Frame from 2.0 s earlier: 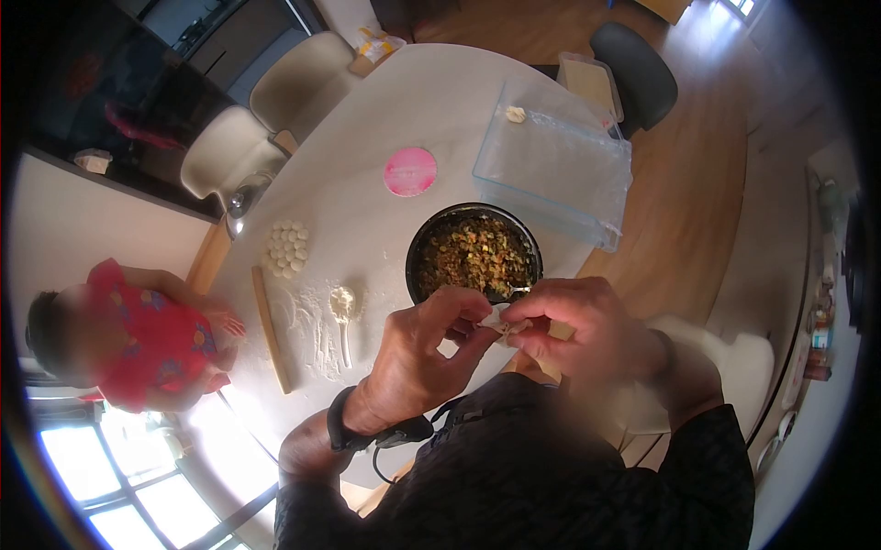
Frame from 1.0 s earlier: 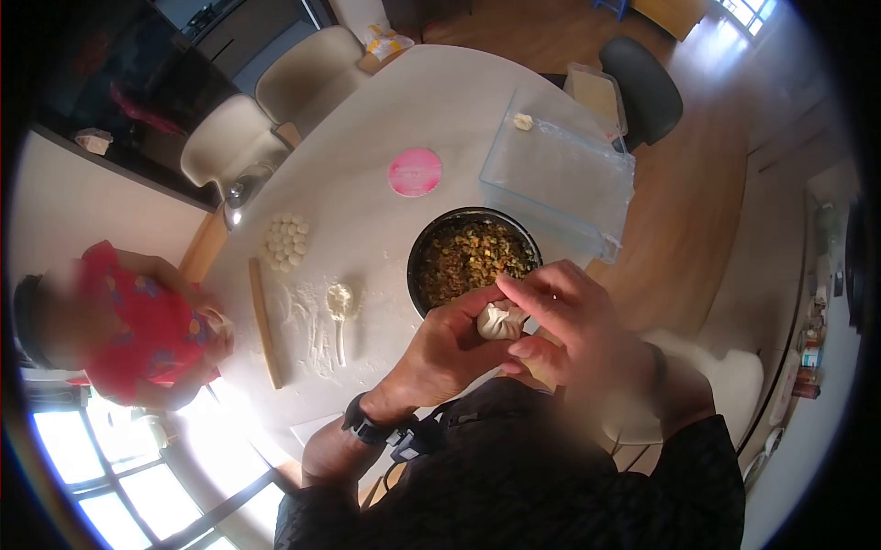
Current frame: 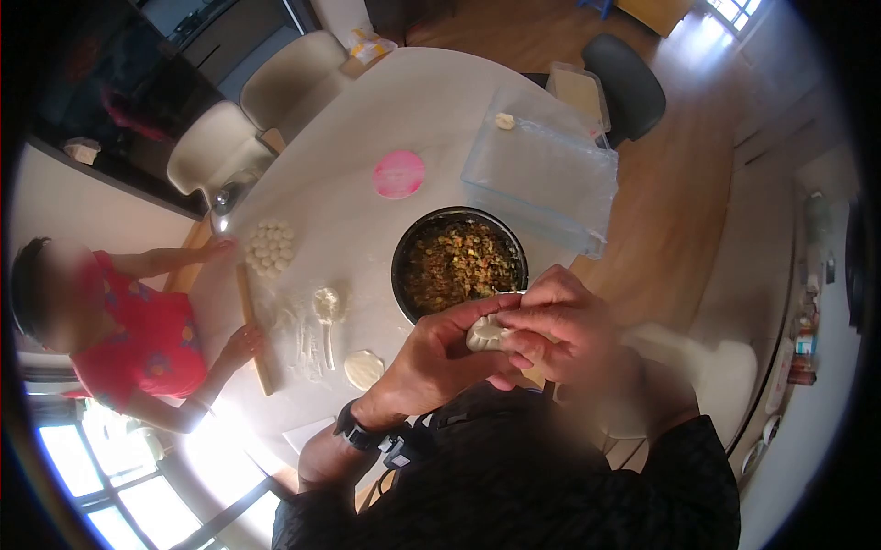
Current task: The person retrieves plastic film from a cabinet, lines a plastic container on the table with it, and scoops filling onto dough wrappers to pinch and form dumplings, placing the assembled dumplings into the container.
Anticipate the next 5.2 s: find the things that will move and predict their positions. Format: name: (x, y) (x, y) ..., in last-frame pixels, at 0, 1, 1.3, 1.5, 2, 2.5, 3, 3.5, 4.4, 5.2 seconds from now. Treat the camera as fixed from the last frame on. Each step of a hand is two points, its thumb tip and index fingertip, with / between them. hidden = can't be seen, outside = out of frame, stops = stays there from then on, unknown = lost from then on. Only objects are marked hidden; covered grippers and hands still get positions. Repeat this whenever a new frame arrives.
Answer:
pleated dumpling: (489, 334) (482, 340) (479, 340) (481, 336) (479, 338) (493, 315) (539, 135) (499, 130) (500, 124) (496, 132)
left hand: (509, 361)/(514, 298) (495, 364)/(503, 291) (496, 367)/(502, 290) (496, 368)/(501, 286) (492, 369)/(497, 290) (485, 349)/(490, 253) (508, 265)/(509, 220) (491, 246)/(483, 215) (453, 257)/(446, 236) (339, 370)/(332, 360)
right hand: (505, 340)/(507, 317) (489, 370)/(492, 318) (495, 356)/(494, 326) (497, 367)/(498, 330) (501, 351)/(499, 319) (494, 338)/(479, 291) (533, 145)/(531, 141) (501, 133)/(501, 121) (498, 129)/(503, 119) (539, 149)/(539, 150)

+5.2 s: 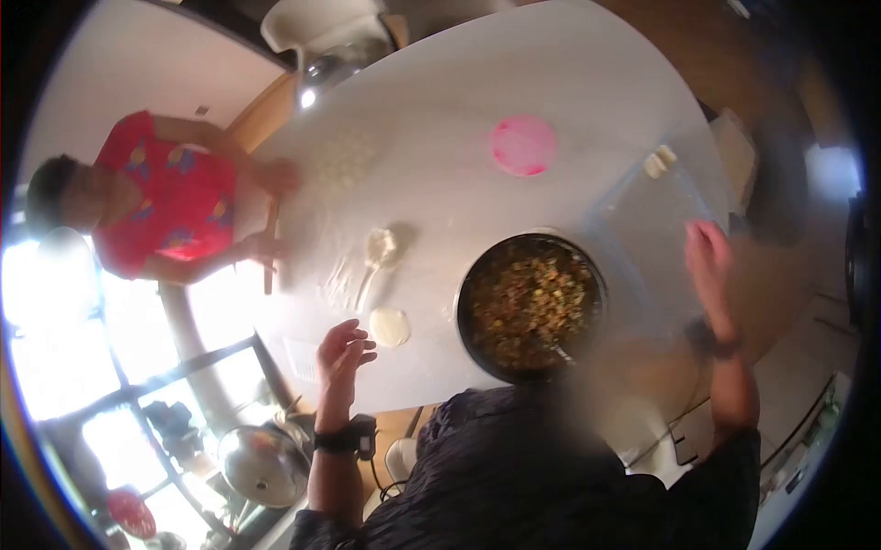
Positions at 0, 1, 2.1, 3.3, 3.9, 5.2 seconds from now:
dumpling wrapper / dumpling: (390, 327) (378, 331) (489, 361) (494, 357) (512, 376) (520, 407)
metal spoon: (562, 353) (574, 366) (569, 358) (594, 358) (586, 360) (586, 360)
left hand: (362, 341)/(359, 323) (371, 338)/(376, 328) (464, 371)/(498, 336) (469, 382)/(503, 329) (479, 401)/(524, 348) (531, 441)/(546, 395)
right hand: (688, 234)/(686, 233) (575, 384)/(572, 374) (623, 384)/(607, 366) (643, 384)/(622, 366) (581, 417)/(595, 410) (534, 423)/(544, 418)

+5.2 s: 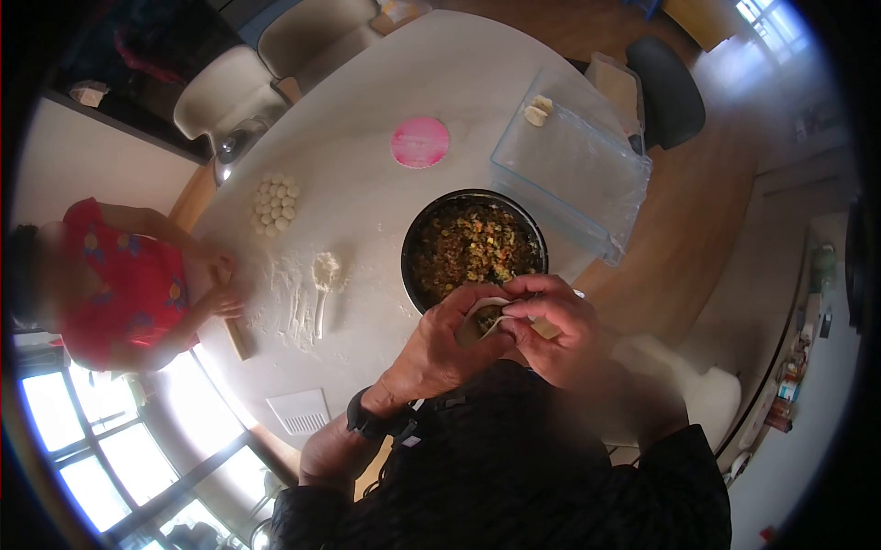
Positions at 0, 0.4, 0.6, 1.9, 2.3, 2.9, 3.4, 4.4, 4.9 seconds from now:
left hand: (513, 341)/(504, 295) (511, 340)/(503, 310) (511, 341)/(502, 313) (467, 313)/(468, 309) (475, 326)/(475, 318) (475, 322)/(477, 315) (489, 326)/(489, 318) (472, 338)/(456, 283) (453, 335)/(451, 314)
right hand: (506, 323)/(511, 309) (509, 324)/(517, 308) (508, 328)/(516, 312) (522, 334)/(522, 319) (520, 323)/(519, 315) (510, 333)/(517, 316) (508, 330)/(512, 315) (520, 320)/(522, 306) (523, 338)/(522, 326)

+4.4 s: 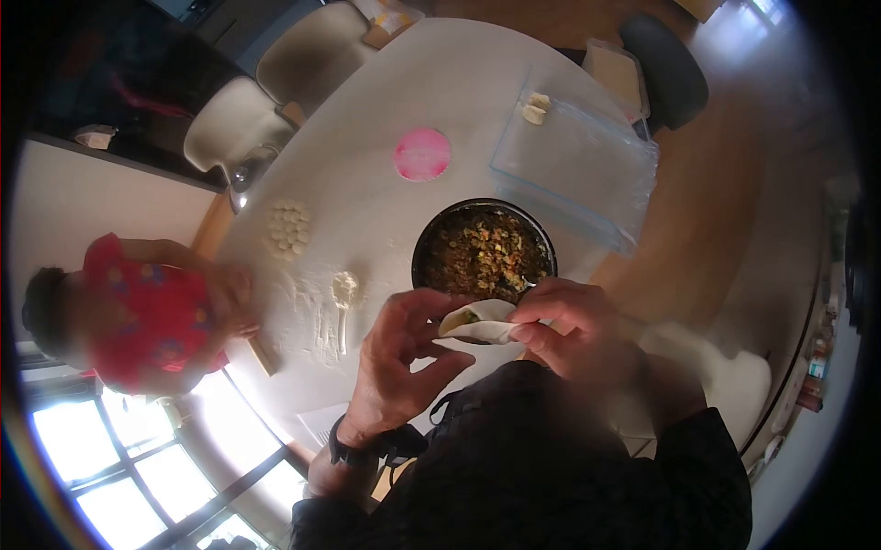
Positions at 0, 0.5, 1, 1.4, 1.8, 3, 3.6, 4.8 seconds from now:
dumpling wrapper / dumpling: (479, 324) (485, 336) (485, 343) (487, 348) (488, 349) (484, 333) (490, 340) (499, 340)
left hand: (469, 352)/(448, 301) (451, 350)/(447, 331) (457, 346)/(461, 334) (458, 350)/(472, 342) (462, 359)/(480, 352) (473, 349)/(483, 335) (468, 346)/(472, 318) (529, 372)/(536, 315)
right hand: (512, 333)/(513, 319) (517, 350)/(513, 339) (512, 359)/(507, 349) (511, 364)/(506, 354) (510, 364)/(506, 356) (498, 352)/(498, 341) (494, 357)/(488, 335) (499, 349)/(500, 329)

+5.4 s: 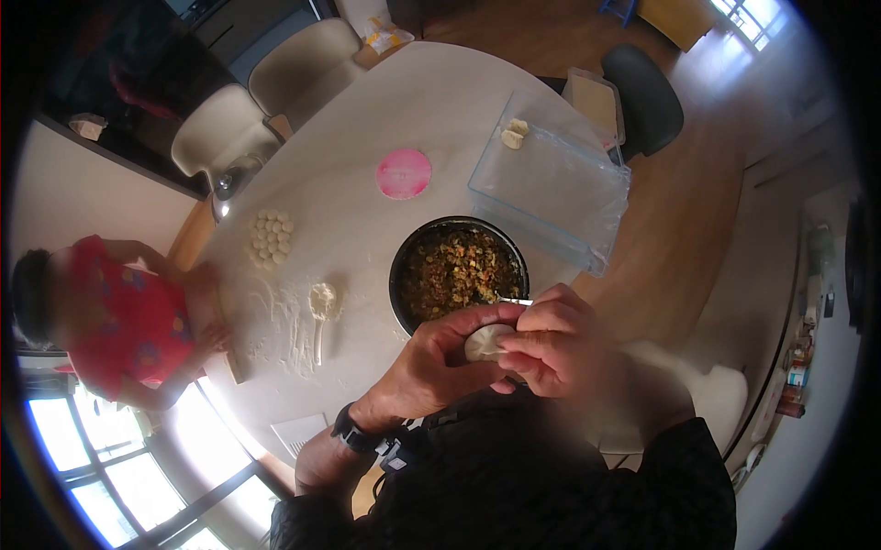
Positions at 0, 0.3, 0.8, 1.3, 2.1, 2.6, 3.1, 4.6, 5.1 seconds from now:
dumpling wrapper / dumpling: (487, 344) (484, 349) (487, 347) (495, 349) (497, 347) (535, 287) (528, 155) (487, 203) (487, 203)
metal spoon: (516, 301) (516, 301) (516, 301) (516, 301) (516, 301) (516, 301) (516, 301) (516, 301) (468, 282)
left hand: (506, 372)/(517, 308) (512, 382)/(521, 317) (507, 378)/(519, 315) (500, 380)/(518, 310) (475, 378)/(499, 276) (523, 320)/(535, 240) (460, 254)/(464, 231) (345, 345)/(346, 324) (356, 379)/(359, 359)
right hand: (496, 358)/(498, 338) (482, 371)/(482, 348) (493, 368)/(500, 340) (504, 381)/(503, 325) (511, 383)/(494, 306) (537, 306)/(522, 263) (525, 160)/(524, 151) (557, 279)/(538, 261) (525, 332)/(523, 313)

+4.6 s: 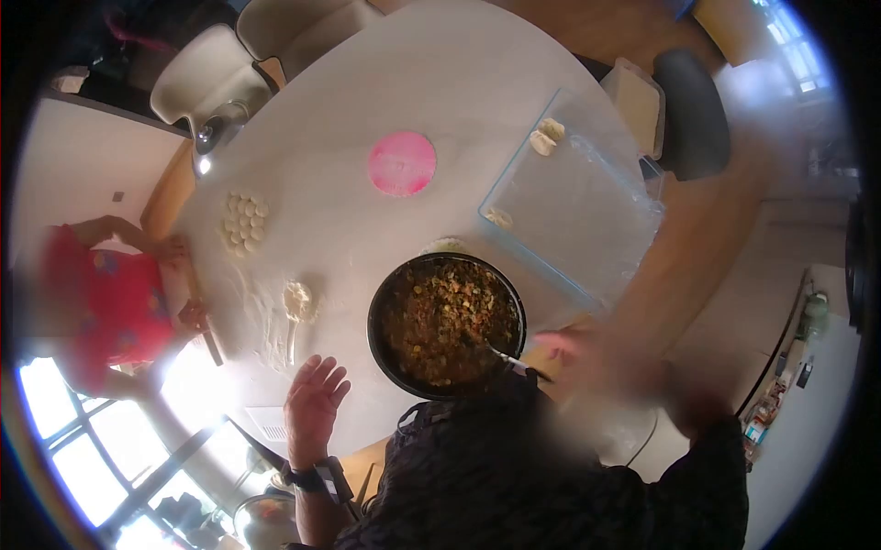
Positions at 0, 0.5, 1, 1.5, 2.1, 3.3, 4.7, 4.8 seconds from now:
metal spoon: (504, 356) (499, 373) (509, 341) (484, 388) (507, 348) (492, 367) (512, 346) (514, 348)
round dough wrapper: hidden (194, 287) (194, 287) (194, 287) (194, 287) (194, 287) (344, 375) (345, 376)
left hand: (318, 383)/(319, 357) (329, 408)/(332, 387) (315, 420)/(318, 402) (310, 417)/(312, 400) (292, 411)/(292, 391) (276, 400)/(275, 382) (320, 416)/(329, 398) (316, 421)/(330, 394)
right hand: (557, 362)/(542, 338) (508, 406)/(510, 384) (515, 379)/(508, 366) (502, 402)/(493, 395) (549, 355)/(533, 353) (516, 382)/(506, 374) (559, 355)/(541, 354) (562, 358)/(543, 356)

